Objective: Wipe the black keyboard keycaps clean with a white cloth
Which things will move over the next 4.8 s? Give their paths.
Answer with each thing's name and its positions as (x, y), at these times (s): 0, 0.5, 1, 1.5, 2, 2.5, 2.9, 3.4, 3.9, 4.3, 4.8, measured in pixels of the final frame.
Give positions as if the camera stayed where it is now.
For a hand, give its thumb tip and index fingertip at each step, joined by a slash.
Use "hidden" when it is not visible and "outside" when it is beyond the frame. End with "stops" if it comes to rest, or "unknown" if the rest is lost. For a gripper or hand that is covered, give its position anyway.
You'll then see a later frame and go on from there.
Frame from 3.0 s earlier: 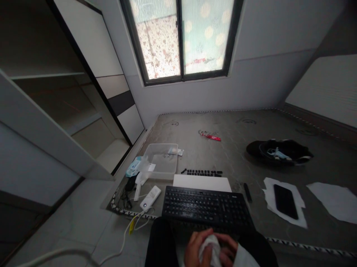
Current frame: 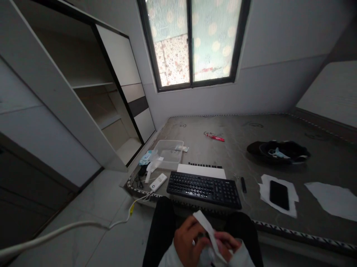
white cloth: (220, 226) (222, 247) (217, 240) (216, 238) (220, 237) (214, 238) (210, 232) (218, 237) (214, 228) (203, 228) (209, 228)
long black keycap: hidden (211, 251) (206, 236) (209, 229) (213, 225) (203, 228) (203, 232) (210, 228) (206, 220) (206, 224) (206, 229)
left hand: (209, 238)/(211, 234) (223, 257)/(222, 252) (215, 246)/(215, 240) (214, 243)/(212, 235) (213, 236)/(210, 227) (211, 238)/(212, 234) (213, 242)/(213, 240) (212, 239)/(207, 233) (210, 232)/(207, 230) (208, 239)/(210, 233) (213, 236)/(215, 234)

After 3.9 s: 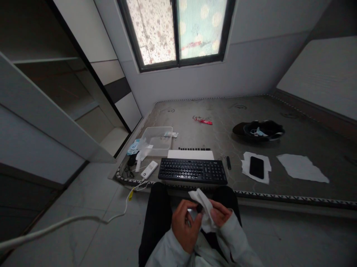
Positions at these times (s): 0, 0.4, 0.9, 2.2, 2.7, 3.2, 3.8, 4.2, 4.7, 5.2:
white cloth: (205, 209) (195, 210) (201, 209) (200, 205) (199, 206) (198, 207) (193, 214) (194, 207) (197, 213) (201, 223)
long black keycap: (199, 208) (199, 212) (199, 216) (194, 207) hidden hidden (190, 215) (199, 218) (198, 217) (191, 223)
left hand: (202, 214)/(199, 212) (199, 219)/(202, 213) (205, 217)/(206, 214) (198, 212)/(200, 208) unknown
right hand: (209, 211)/(204, 203) (199, 217)/(199, 209) (203, 209)/(202, 210) (201, 220)/(199, 214) unknown

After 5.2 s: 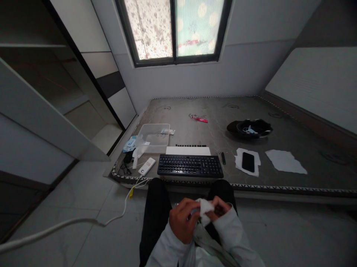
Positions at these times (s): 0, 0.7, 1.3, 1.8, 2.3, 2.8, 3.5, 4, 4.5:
white cloth: (205, 210) (205, 212) (202, 221) (203, 219) (203, 217) (204, 216) (207, 208) (207, 211) (205, 206)
long black keycap: (196, 211) (199, 209) (198, 206) (197, 204) hidden hidden (200, 204) (200, 205) (200, 202)
left hand: (200, 210)/(201, 205) (199, 211)/(200, 205) (200, 210)/(201, 205) (195, 204)/(198, 202) (203, 213)/(203, 207) (201, 213)/(199, 210) (198, 208)/(197, 202) (201, 209)/(200, 204) (198, 205)/(196, 202)
right hand: (206, 209)/(210, 210) (203, 214)/(200, 200) (201, 205)/(196, 203) unknown

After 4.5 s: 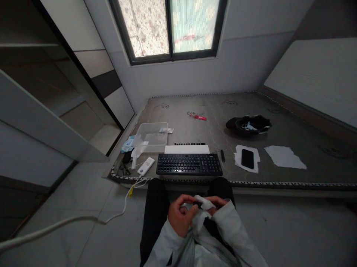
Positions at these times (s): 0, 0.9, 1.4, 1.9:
long black keycap: (199, 203) (160, 170) stops
left hand: (197, 207)/(194, 203) (159, 169)/(159, 168) (160, 168)/(155, 167) (159, 168)/(155, 166)

